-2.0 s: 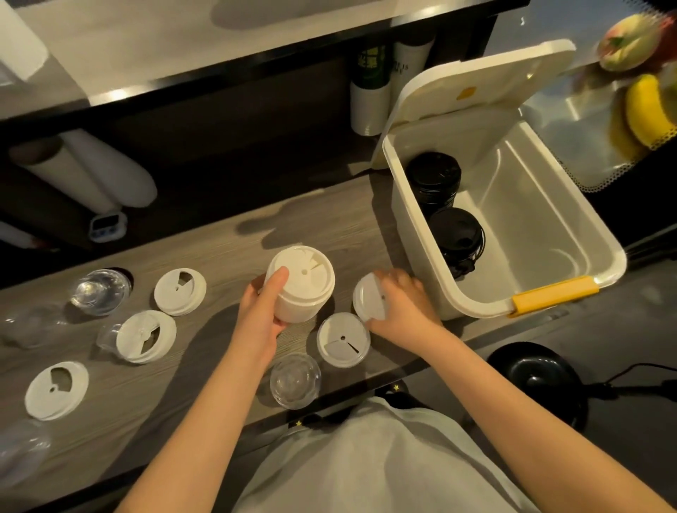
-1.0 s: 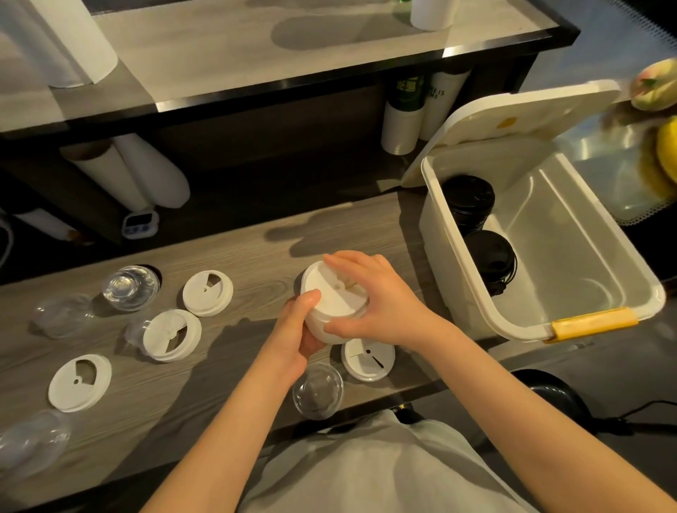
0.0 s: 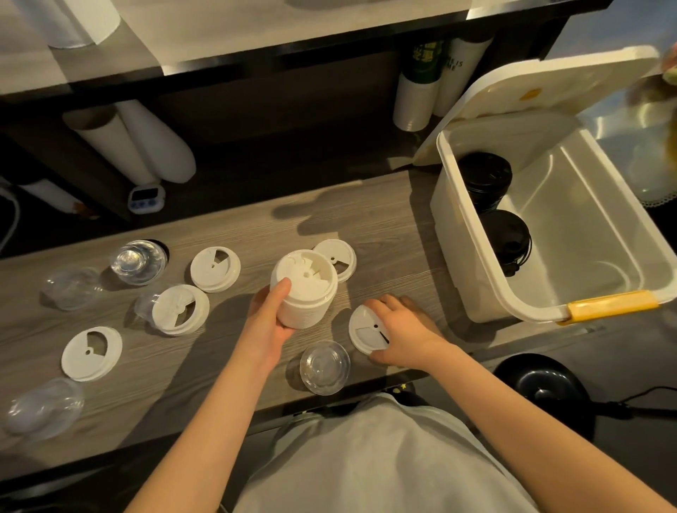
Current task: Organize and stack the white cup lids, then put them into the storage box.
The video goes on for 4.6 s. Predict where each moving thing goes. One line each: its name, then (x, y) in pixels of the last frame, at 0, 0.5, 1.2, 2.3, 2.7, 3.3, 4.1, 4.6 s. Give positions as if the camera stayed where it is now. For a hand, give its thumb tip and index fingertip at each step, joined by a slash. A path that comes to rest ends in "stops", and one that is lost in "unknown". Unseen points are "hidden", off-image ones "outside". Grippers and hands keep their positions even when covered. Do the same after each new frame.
stack of white cup lids: (304, 288) (320, 293) (327, 288) (580, 190) (633, 227) (561, 262) (532, 284) (537, 282)
white cup lid: (369, 329) (352, 267) (331, 273) hidden hidden hidden hidden hidden
left hand: (293, 279)/(284, 276) (309, 281)/(307, 275) (309, 283)/(336, 277) (572, 152)/(524, 166) (541, 232)/(554, 189) (506, 254)/(526, 218) (494, 255)/(524, 214) (511, 223)/(516, 183)
right hand: (370, 353)/(364, 299) (345, 298)/(343, 235) (325, 314)/(317, 238) (566, 222)/(608, 121) (615, 251)/(645, 178) (546, 278)/(546, 228) (535, 287)/(522, 239) (535, 237)/(531, 204)

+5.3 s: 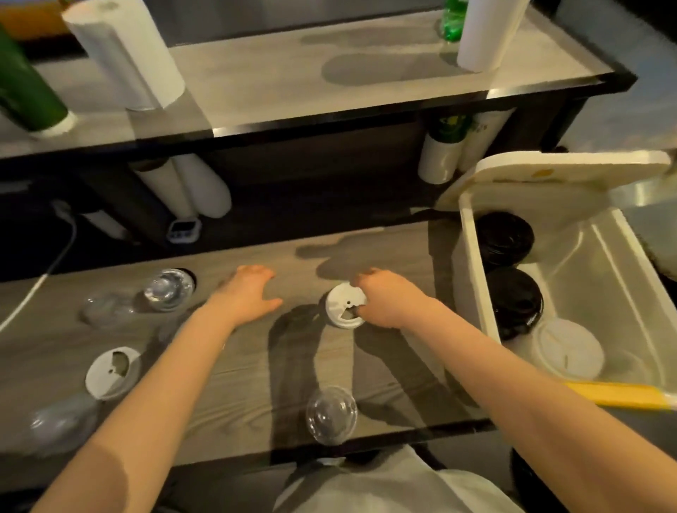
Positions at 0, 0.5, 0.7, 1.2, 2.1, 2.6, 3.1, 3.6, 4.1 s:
white cup lid: (345, 306) (341, 303) (340, 301) (300, 277) (213, 314) (159, 360) hidden hidden hidden
white cup lid: (239, 301) (236, 301) (238, 301) (255, 273) (213, 322) (163, 365) (113, 383) (133, 366) (131, 365)
transparent cup lid: hidden hidden hidden hidden hidden hidden (168, 330) (245, 299) (250, 305)
left hand: (281, 300)/(272, 273) (236, 316)/(222, 284) (245, 318)/(229, 283) (267, 292)/(247, 261) (185, 295)/(206, 296) (148, 366)/(144, 347) (89, 385)/(88, 374) (111, 367)/(109, 358) (109, 366)/(106, 360)
right hand: (358, 307)/(353, 283) (334, 327)/(340, 279) (332, 324)/(341, 276) (285, 301)/(307, 250) (203, 347)/(210, 276) (163, 401)/(166, 325) (159, 359)/(176, 302) (225, 309)/(255, 283) (174, 366)/(171, 314)

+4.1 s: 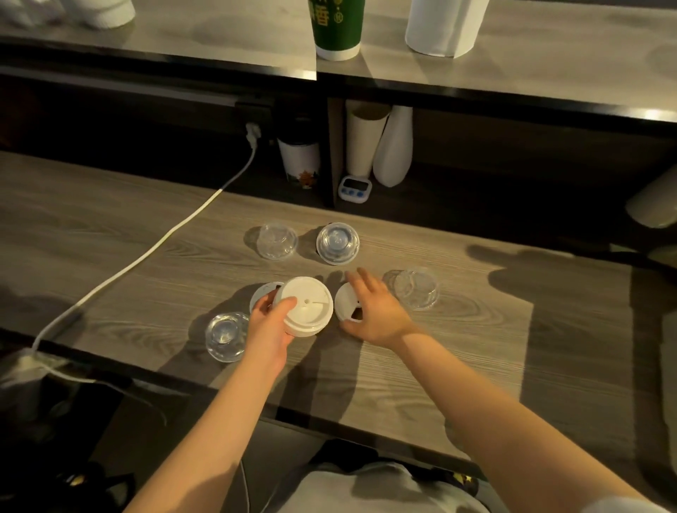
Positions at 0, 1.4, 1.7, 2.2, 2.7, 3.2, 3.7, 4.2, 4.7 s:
white cup lid: (304, 306) (265, 314) (215, 289) (241, 280) (362, 279) (484, 308) outside outside outside
white cup lid: (352, 303) (272, 307) hidden hidden hidden hidden hidden hidden hidden
white cup lid: (266, 297) hidden (274, 306) (303, 286) (372, 272) hidden hidden hidden hidden
left hand: (295, 301)/(282, 292) (250, 312)/(247, 302) (196, 288)/(193, 283) (229, 279)/(223, 280) (333, 260)/(355, 259) (459, 296)/(459, 285) outside outside outside
right hand: (341, 322)/(348, 270) (284, 341)/(288, 275) (274, 325)/(266, 276) (291, 306)/(299, 257) (358, 302)/(370, 240) (457, 336)/(485, 264) outside outside outside

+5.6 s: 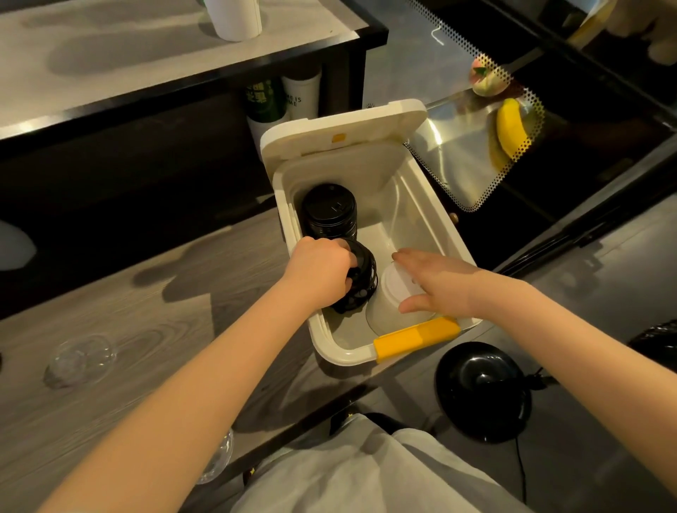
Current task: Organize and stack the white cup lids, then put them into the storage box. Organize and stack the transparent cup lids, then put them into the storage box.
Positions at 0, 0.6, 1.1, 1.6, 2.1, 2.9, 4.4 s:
transparent cup lid: (217, 457) (217, 457) (217, 457) (217, 457) (217, 457) (209, 444) (82, 360)
transparent cup lid: (81, 360) (81, 360) (81, 360) (81, 360) (81, 360) (81, 360) (43, 395)
left hand: (354, 268)/(359, 252) (357, 267)/(362, 250) (355, 267)/(361, 253) (349, 266)/(350, 257) (290, 256)/(285, 229) (98, 452)/(92, 414) (59, 422)/(32, 370)
right hand: (393, 305)/(387, 249) (423, 312)/(379, 262) (405, 310)/(373, 267) (407, 294)/(382, 263) (347, 280)/(323, 227) (194, 483)/(153, 428) (10, 412)/(22, 356)

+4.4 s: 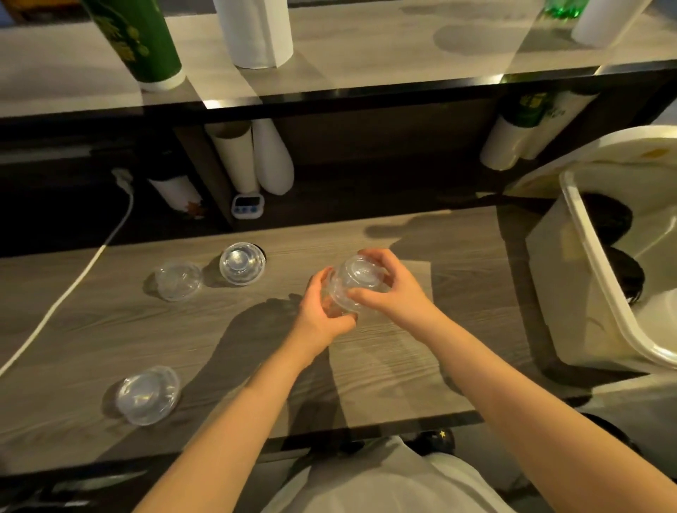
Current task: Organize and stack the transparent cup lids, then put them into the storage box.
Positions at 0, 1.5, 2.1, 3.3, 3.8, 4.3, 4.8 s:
transparent cup lid: (341, 293) (248, 307) (172, 291) (139, 302) (123, 289) (160, 297) (151, 318)
transparent cup lid: (178, 280) (178, 280) (178, 280) (178, 280) (173, 282) (175, 266) hidden
left hand: (359, 317)/(337, 271) (246, 298)/(238, 293) (177, 288)/(164, 279) (132, 294)/(135, 293) (114, 283)/(113, 287) (148, 278)/(158, 280) (153, 309)/(161, 314)
right hand: (347, 294)/(356, 256) (295, 287)/(286, 253) (227, 275)/(235, 240) (188, 283)/(187, 253) (170, 290)/(162, 259) (169, 279)/(172, 237) (143, 332)/(136, 278)

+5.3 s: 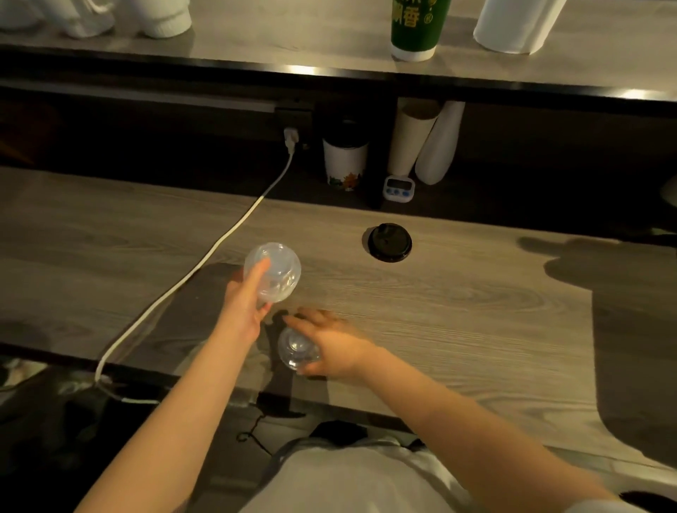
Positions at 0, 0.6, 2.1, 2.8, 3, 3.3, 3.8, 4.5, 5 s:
transparent cup lid: (272, 272) (332, 282) outside outside outside outside outside outside outside
transparent cup lid: (299, 347) (387, 296) hidden hidden hidden hidden hidden hidden hidden
left hand: (265, 261)/(259, 267) (336, 272)/(333, 276) outside outside outside outside outside outside outside
right hand: (300, 368)/(286, 314) (377, 310)/(392, 265) outside outside outside outside outside outside outside

